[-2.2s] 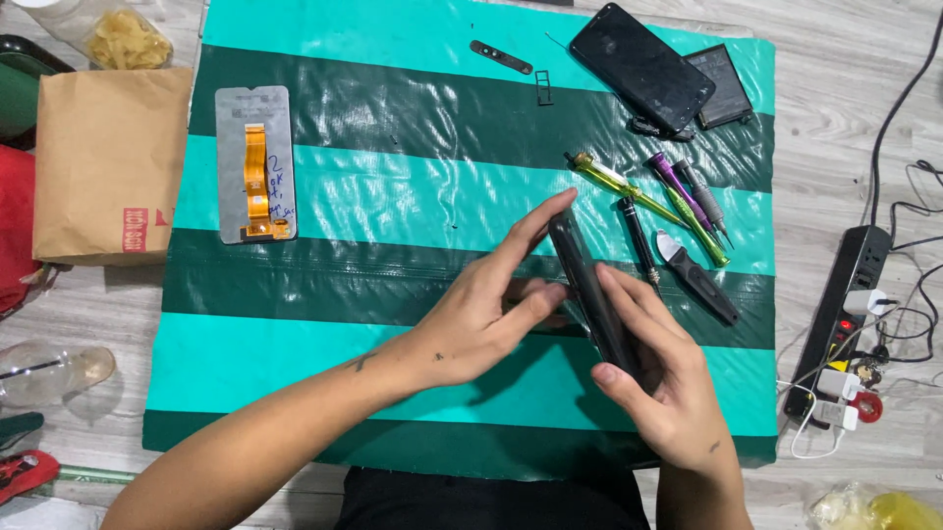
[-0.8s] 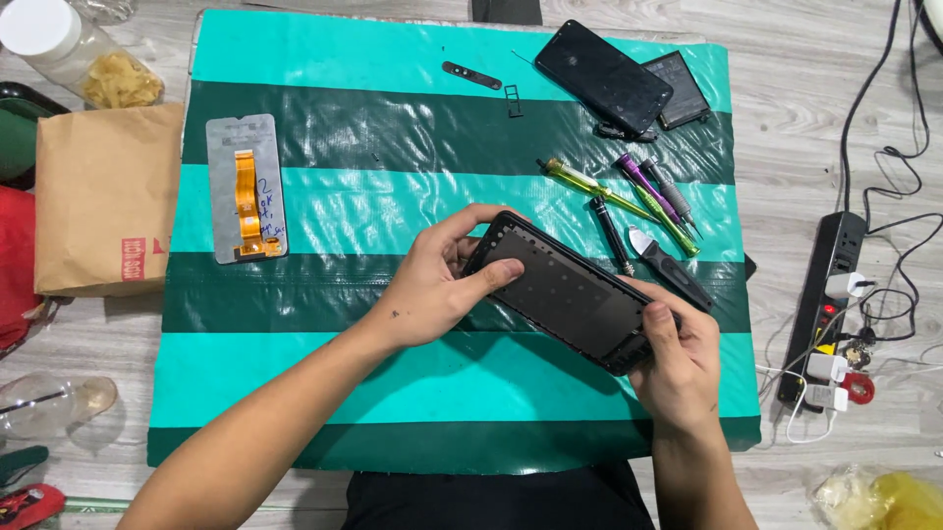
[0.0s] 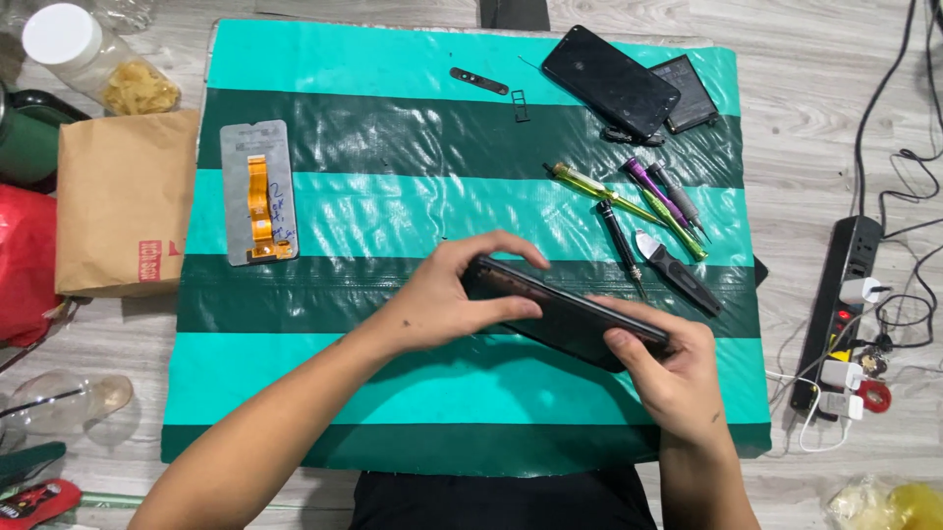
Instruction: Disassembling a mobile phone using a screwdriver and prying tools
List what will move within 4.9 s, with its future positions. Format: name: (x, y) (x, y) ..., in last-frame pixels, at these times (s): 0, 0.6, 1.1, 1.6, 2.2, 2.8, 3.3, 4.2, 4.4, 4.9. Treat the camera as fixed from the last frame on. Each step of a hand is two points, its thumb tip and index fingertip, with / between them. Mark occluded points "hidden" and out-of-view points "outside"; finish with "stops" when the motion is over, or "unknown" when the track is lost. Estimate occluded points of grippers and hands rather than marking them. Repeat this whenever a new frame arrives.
black phone body (midframe): (563, 314) (561, 315) (578, 258) (542, 276) (545, 275) (545, 274) (535, 271) (541, 278) stops
black phone back cover: (575, 299) hidden hidden (551, 273) (551, 274) (553, 273) (543, 270) (549, 278) stops
left hand: (528, 315)/(539, 271) (528, 280)/(531, 245) (533, 277)/(520, 215) (546, 313)/(533, 220) (549, 328)/(528, 223) (543, 331)/(533, 223) (535, 330)/(524, 226) (540, 327)/(533, 226) (536, 327)/(527, 228) (542, 318)/(540, 223)
right hand: (610, 337)/(595, 305) (670, 303)/(589, 275) (653, 341)/(625, 268) (575, 369)/(553, 314) (571, 379)/(564, 300) (564, 378)/(566, 296) (560, 377)/(556, 293) (562, 376)/(560, 284) (554, 376)/(553, 282) (552, 369)/(553, 257)

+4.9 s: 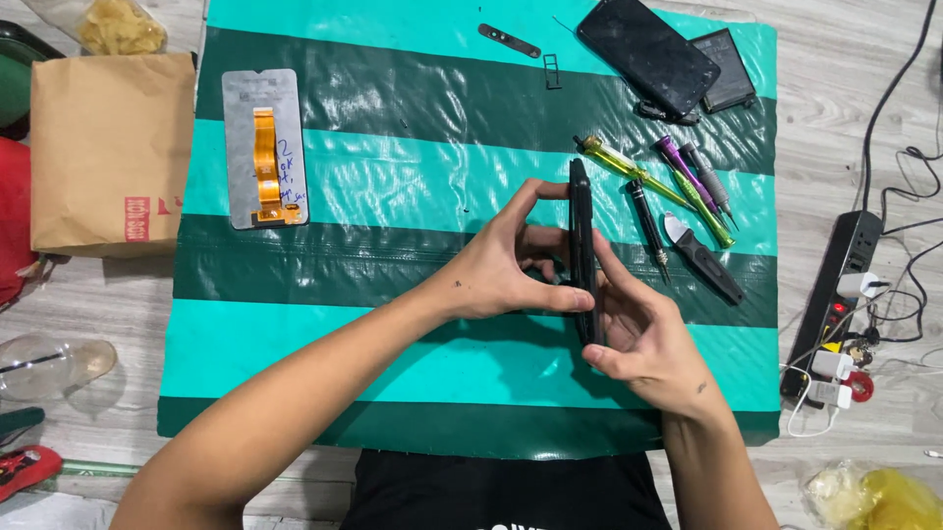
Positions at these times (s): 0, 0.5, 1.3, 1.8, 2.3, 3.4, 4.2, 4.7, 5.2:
black phone body (midframe): (579, 262) (569, 254) (542, 234) (549, 246) (542, 255) (522, 249) (512, 236) (513, 239) (512, 262)
black phone back cover: (588, 259) (599, 240) (638, 240) (629, 230) (703, 223) (606, 176) (585, 176) stops
black precision screwdriver: (648, 227) (648, 227) (648, 227) (648, 227) (648, 227) (648, 227) (648, 227) (665, 245) (722, 217)
left hand: (577, 304)/(578, 202) (565, 287)/(577, 185) (533, 272)/(571, 169) (536, 279)/(566, 164) (534, 298)/(564, 164) (494, 273)/(570, 151) (525, 270)/(558, 142) (519, 275)/(559, 147) (494, 244)/(529, 135)
right hand: (583, 358)/(587, 239) (610, 331)/(595, 233) (675, 325)/(666, 247) (630, 341)/(662, 230) (664, 326)/(709, 222) (670, 240)/(675, 188) (699, 229)/(684, 198) (658, 245)/(668, 227) (715, 221)/(729, 229)

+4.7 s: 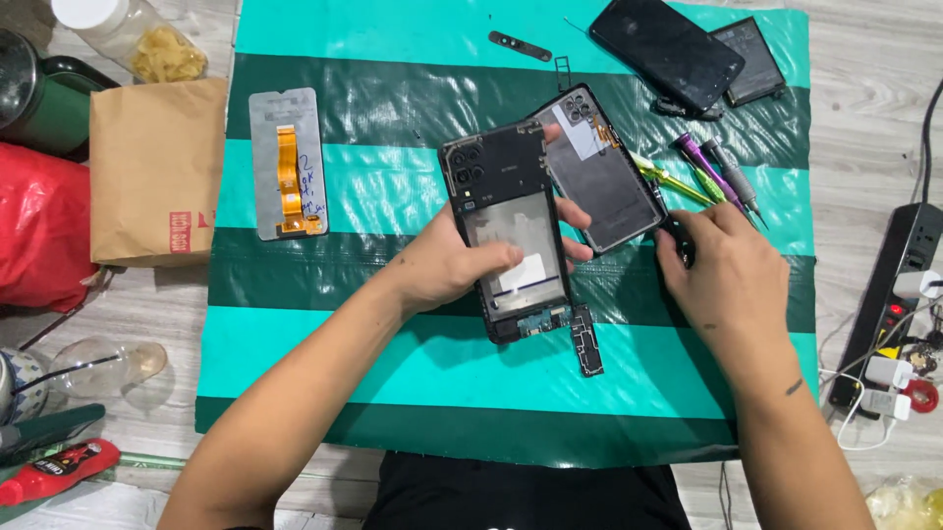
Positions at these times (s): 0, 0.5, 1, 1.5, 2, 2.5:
black phone body (midframe): (507, 231) (505, 254) (517, 259) (493, 250) (455, 292) (472, 297)
small black plastic board cover: (586, 342) (586, 342) (586, 342) (578, 337) (619, 297) (611, 275)
black precision screwdriver: (675, 233) (732, 200) (773, 208) (570, 309) (616, 272) (604, 248)
left hand: (512, 267)/(551, 136) (483, 236)/(520, 125) (495, 192)/(548, 155) (463, 151)/(529, 148) (431, 221)/(476, 212) (462, 233)/(472, 220)
right hand: (669, 234)/(680, 214) (729, 205)/(744, 213) (738, 230)/(777, 197) (556, 334)/(588, 300) (611, 308)/(626, 262) (612, 290)/(628, 263)

